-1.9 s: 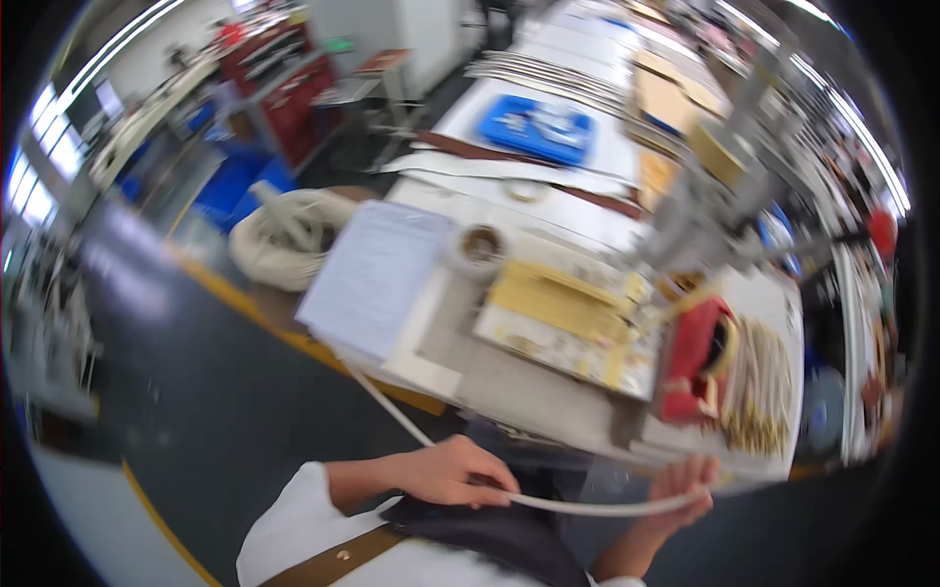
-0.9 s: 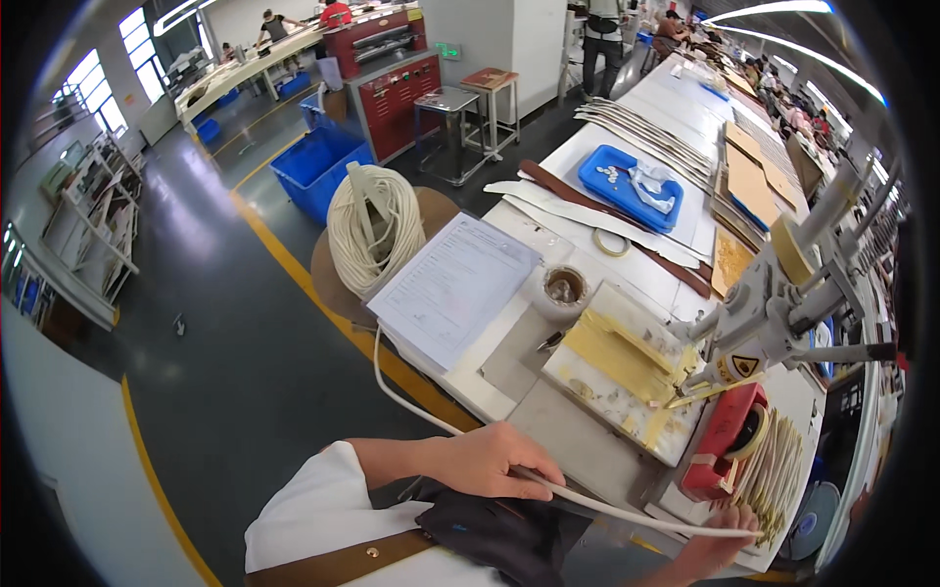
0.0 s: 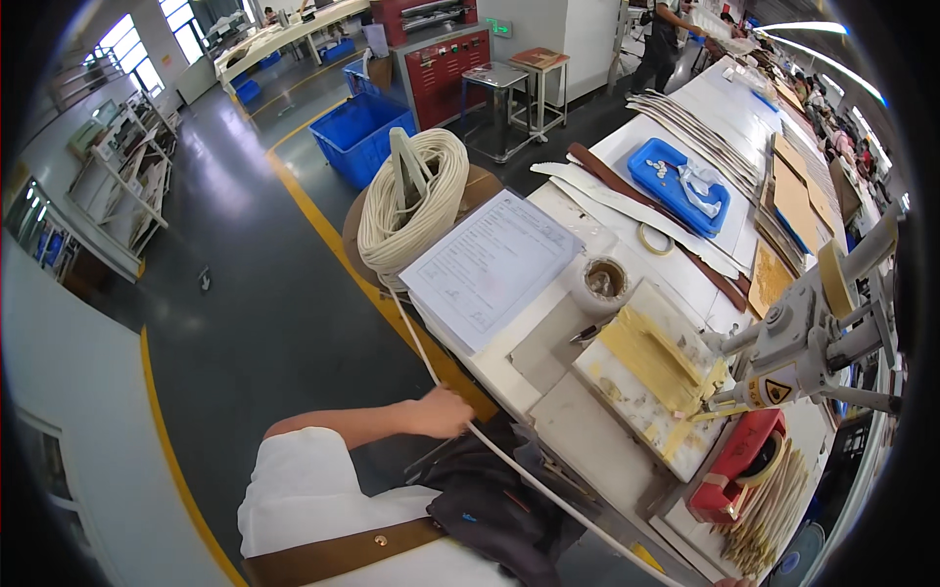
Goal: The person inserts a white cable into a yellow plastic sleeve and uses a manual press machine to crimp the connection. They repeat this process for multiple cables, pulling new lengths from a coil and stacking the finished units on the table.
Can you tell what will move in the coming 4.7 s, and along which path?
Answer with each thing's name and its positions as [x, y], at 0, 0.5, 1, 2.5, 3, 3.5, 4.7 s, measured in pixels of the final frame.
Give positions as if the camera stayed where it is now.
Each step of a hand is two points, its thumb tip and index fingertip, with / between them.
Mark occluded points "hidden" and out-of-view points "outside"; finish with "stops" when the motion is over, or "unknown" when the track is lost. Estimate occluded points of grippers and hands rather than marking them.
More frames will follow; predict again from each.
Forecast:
long white cable: [492, 445] [490, 422] [479, 437] [588, 436] [621, 371] [617, 366] [604, 424]
left hand: [458, 425]/[456, 422] [471, 411]/[465, 411] [451, 422]/[451, 421] [545, 419]/[558, 409] [580, 348]/[589, 340] [572, 337]/[575, 332] [569, 435]/[573, 434]
right hand: [750, 586]/[749, 584] [761, 586]/[759, 583] [759, 546]/[759, 548] [646, 480]/[651, 471] [661, 427]/[667, 420] [662, 427]/[669, 423] [737, 501]/[727, 505]

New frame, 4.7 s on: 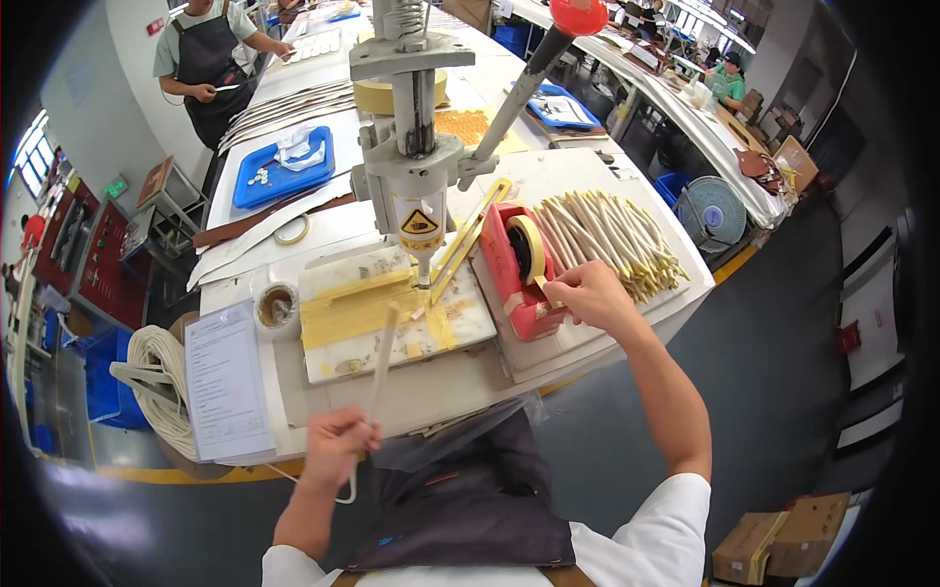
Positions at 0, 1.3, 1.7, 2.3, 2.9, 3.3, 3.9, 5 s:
long white cable: [378, 389] [466, 402] [457, 415] [458, 415] [463, 434] [471, 428] [476, 444] [476, 436]
small strip of yellow tape: [551, 291] [497, 426] [455, 422] [451, 422] [453, 441] [462, 436] [470, 461] [467, 444]
left hand: [366, 425]/[371, 420] [447, 424]/[457, 420] [446, 432]/[448, 417] [447, 433]/[447, 417] [450, 439]/[447, 434] [463, 444]/[453, 437] [462, 455]/[475, 480] [457, 449]/[464, 465]
right hand: [556, 289]/[557, 298] [505, 421]/[513, 419] [459, 428]/[477, 426] [460, 425]/[477, 420] [471, 436]/[473, 423] [471, 424]/[471, 419] [469, 443]/[462, 374] [469, 438]/[468, 430]

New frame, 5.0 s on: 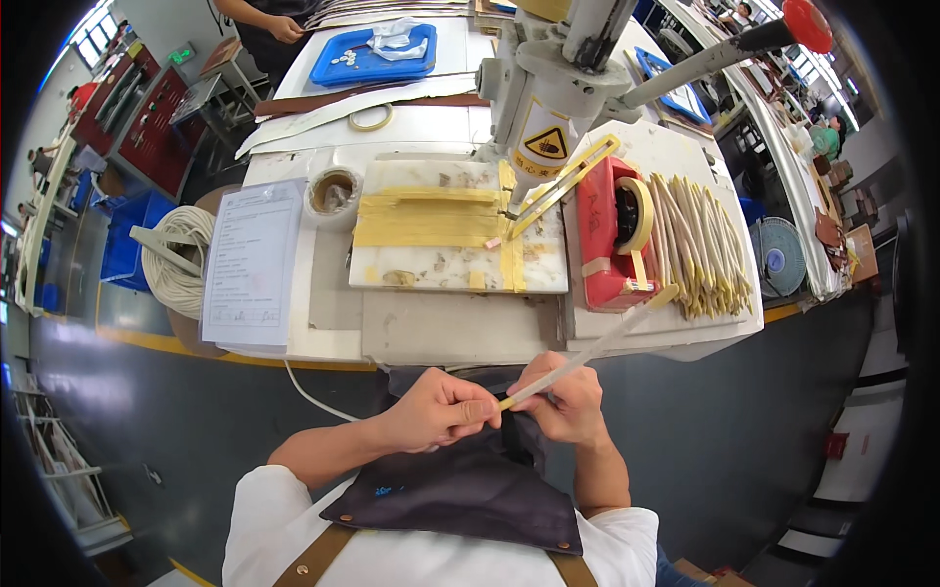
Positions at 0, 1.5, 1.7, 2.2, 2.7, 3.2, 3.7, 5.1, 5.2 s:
long white cable: [517, 398] [480, 318] [475, 309] [496, 253] [484, 241] [476, 240] [476, 239] [496, 240] [496, 238]
small strip of yellow tape: [505, 404] [491, 311] [491, 298] [504, 241] [492, 234] hidden hidden hidden hidden
left hand: [493, 406]/[493, 425] [427, 355]/[434, 340] [424, 346]/[431, 341] [451, 301]/[450, 289] [438, 269]/[441, 258] [434, 267]/[440, 255] [443, 266]/[448, 254] [455, 284]/[468, 252] [455, 284]/[470, 251]
right hand: [510, 397]/[512, 389] [522, 289]/[499, 283] [517, 270]/[513, 243] [523, 227]/[561, 195] [526, 218]/[544, 196] [514, 218]/[532, 196] [515, 219]/[532, 196] [528, 223]/[538, 206] [528, 224]/[538, 207]

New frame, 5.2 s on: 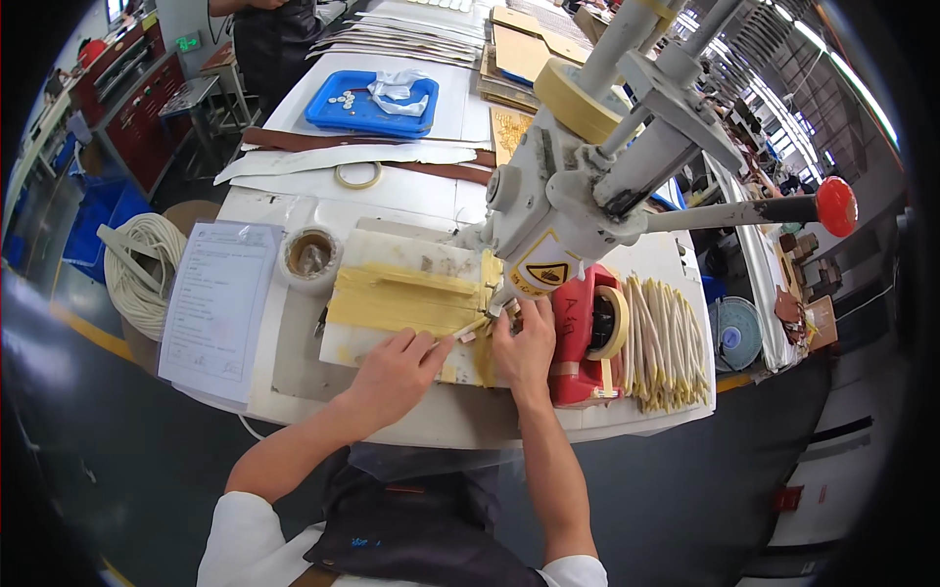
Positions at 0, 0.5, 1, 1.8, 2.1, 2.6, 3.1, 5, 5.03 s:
long white cable: [470, 327] [473, 328] [472, 326] [474, 325] [465, 330] [440, 318] [428, 308] [379, 350] [378, 343]
press lever with red knob: [761, 211] [761, 211] [761, 211] [759, 212] [664, 350] [756, 218] stops
left hand: [426, 369]/[444, 340] [422, 369]/[448, 338] [426, 367]/[452, 337] [423, 363]/[449, 333] [425, 365]/[451, 336] [422, 336]/[430, 317] [413, 327]/[413, 314] [319, 357]/[317, 344] [320, 349]/[317, 336]
right hand: [502, 314]/[514, 298] [503, 314]/[514, 297] [502, 315]/[514, 296] [857, 198]/[819, 158] [740, 455]/[691, 452] [831, 176]/[791, 146] [491, 323]/[491, 307] [461, 369]/[472, 362] [458, 362]/[469, 356]

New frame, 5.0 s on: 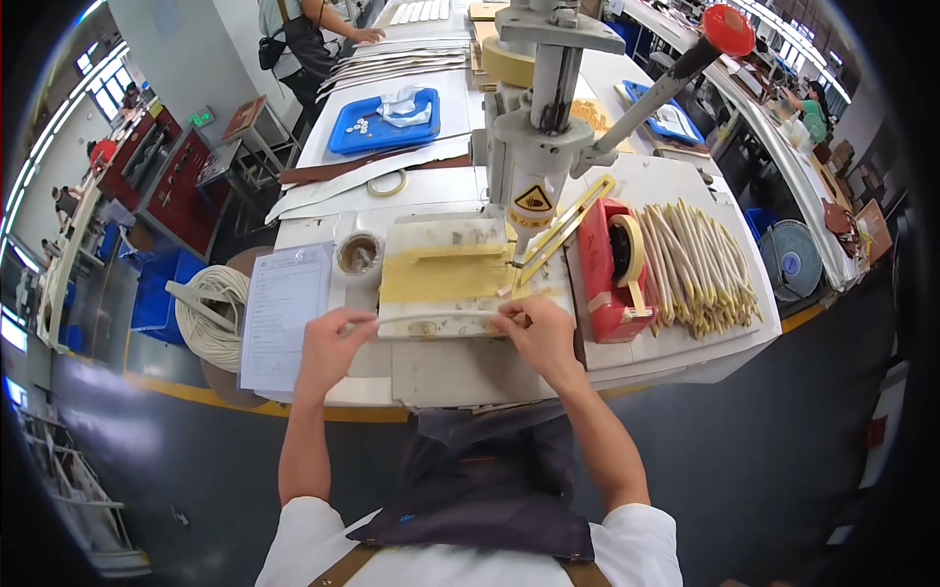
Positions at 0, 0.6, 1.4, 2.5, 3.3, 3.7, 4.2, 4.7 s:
long white cable: [426, 314] [421, 307] [395, 357] [547, 377] [518, 392] [519, 397] [518, 400] [519, 415]
small strip of yellow tape: hidden hidden [636, 297] [634, 313] [527, 416] [509, 407] [509, 405] [513, 419]
left hand: [376, 329]/[372, 320] [377, 320]/[376, 312] [394, 374]/[396, 369] [504, 418]/[511, 415] [504, 407]/[507, 403] [500, 413]/[502, 399] [499, 415]/[501, 401] [505, 421]/[504, 420]
right hand: [502, 319]/[510, 311] [505, 312]/[512, 306] [645, 297]/[649, 288] [639, 329]/[631, 346] [530, 420]/[540, 418] [512, 413]/[522, 415] [514, 411]/[516, 410] [521, 420]/[523, 413]

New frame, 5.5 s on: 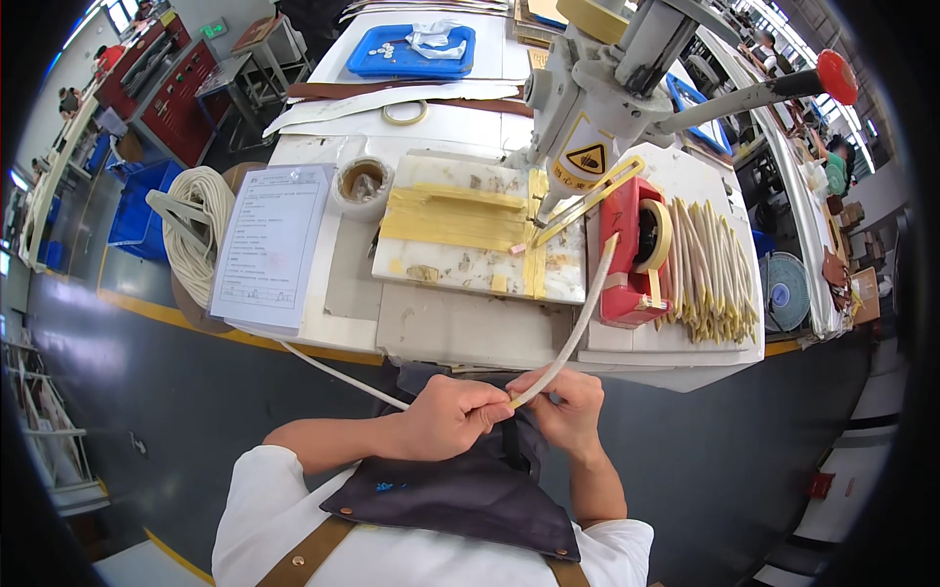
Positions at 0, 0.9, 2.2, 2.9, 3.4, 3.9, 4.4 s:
long white cable: [521, 399] [525, 405] [517, 398] [504, 413] [486, 305] [491, 381] [473, 401]
small strip of yellow tape: [517, 402] [524, 405] [510, 401] [514, 407] [486, 305] [504, 371] [492, 382]
left hand: [510, 412]/[508, 407] [490, 409]/[511, 392] [508, 412]/[504, 400] [489, 431]/[494, 424] [457, 330]/[454, 317] [460, 407]/[467, 403] [435, 430]/[446, 439]
right hand: [517, 391]/[518, 367] [527, 416]/[528, 396] [519, 400]/[511, 395] [594, 356]/[581, 364] [563, 253]/[551, 262] [570, 304]/[558, 315] [547, 317]/[539, 326]

